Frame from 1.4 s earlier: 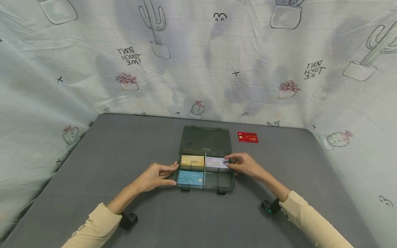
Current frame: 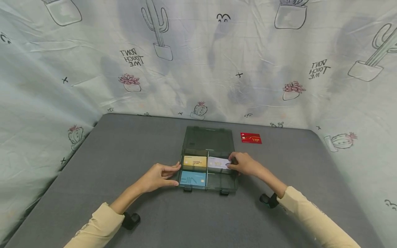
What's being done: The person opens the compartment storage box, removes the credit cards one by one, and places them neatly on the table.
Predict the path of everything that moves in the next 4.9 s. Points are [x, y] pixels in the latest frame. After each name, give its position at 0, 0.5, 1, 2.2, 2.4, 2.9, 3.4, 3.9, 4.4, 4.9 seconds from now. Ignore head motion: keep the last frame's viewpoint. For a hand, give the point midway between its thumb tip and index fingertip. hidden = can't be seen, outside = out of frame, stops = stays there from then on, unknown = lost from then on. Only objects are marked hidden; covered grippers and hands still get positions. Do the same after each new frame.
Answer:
pale lavender card: [220, 163] [220, 162] [220, 164] [224, 160] [229, 159] [232, 162] [235, 160] [247, 158] [256, 157] [265, 157]
right hand: [227, 165] [227, 164] [228, 166] [228, 155] [232, 154] [236, 163] [240, 163] [251, 160] [260, 159] [268, 159]

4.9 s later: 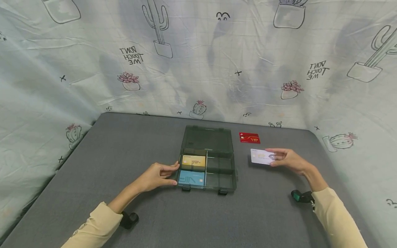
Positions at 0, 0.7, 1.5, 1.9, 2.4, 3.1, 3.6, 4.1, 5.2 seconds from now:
pale lavender card: [264, 157] [273, 155] [279, 151] [280, 147] [280, 144] [278, 140] stops
right hand: [267, 160] [276, 158] [282, 153] [284, 149] [285, 146] [281, 141] stops

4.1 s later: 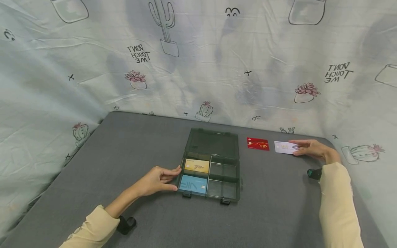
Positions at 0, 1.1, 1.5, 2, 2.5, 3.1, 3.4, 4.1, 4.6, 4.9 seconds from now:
right hand: [290, 148] [290, 146] [291, 148] [292, 152] [294, 148] [299, 135] [294, 137] [275, 157] [260, 170] [247, 176]

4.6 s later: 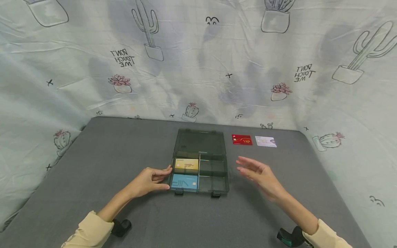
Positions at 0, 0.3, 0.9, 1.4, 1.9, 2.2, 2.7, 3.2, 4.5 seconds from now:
right hand: [239, 166] [228, 172] [204, 185] [194, 184] [188, 182] [188, 183] [190, 183] [190, 185] [191, 172]

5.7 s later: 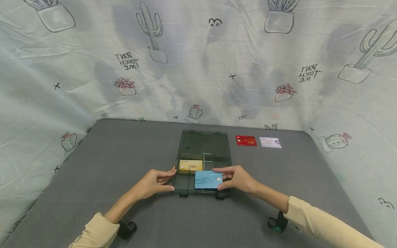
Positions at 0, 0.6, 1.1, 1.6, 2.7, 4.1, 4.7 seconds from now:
blue VIP card: [208, 180] [223, 176] [236, 176] [250, 170] [257, 162] [251, 157] [251, 158]
right hand: [213, 181] [228, 177] [241, 176] [256, 172] [262, 164] [256, 157] [256, 158]

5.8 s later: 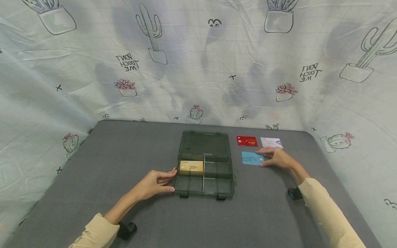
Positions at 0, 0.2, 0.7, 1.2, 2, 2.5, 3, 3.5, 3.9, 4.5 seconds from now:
right hand: [257, 160] [258, 160] [258, 160] [258, 160] [265, 152] [257, 156] [244, 162] [229, 170] [213, 167] [200, 165]

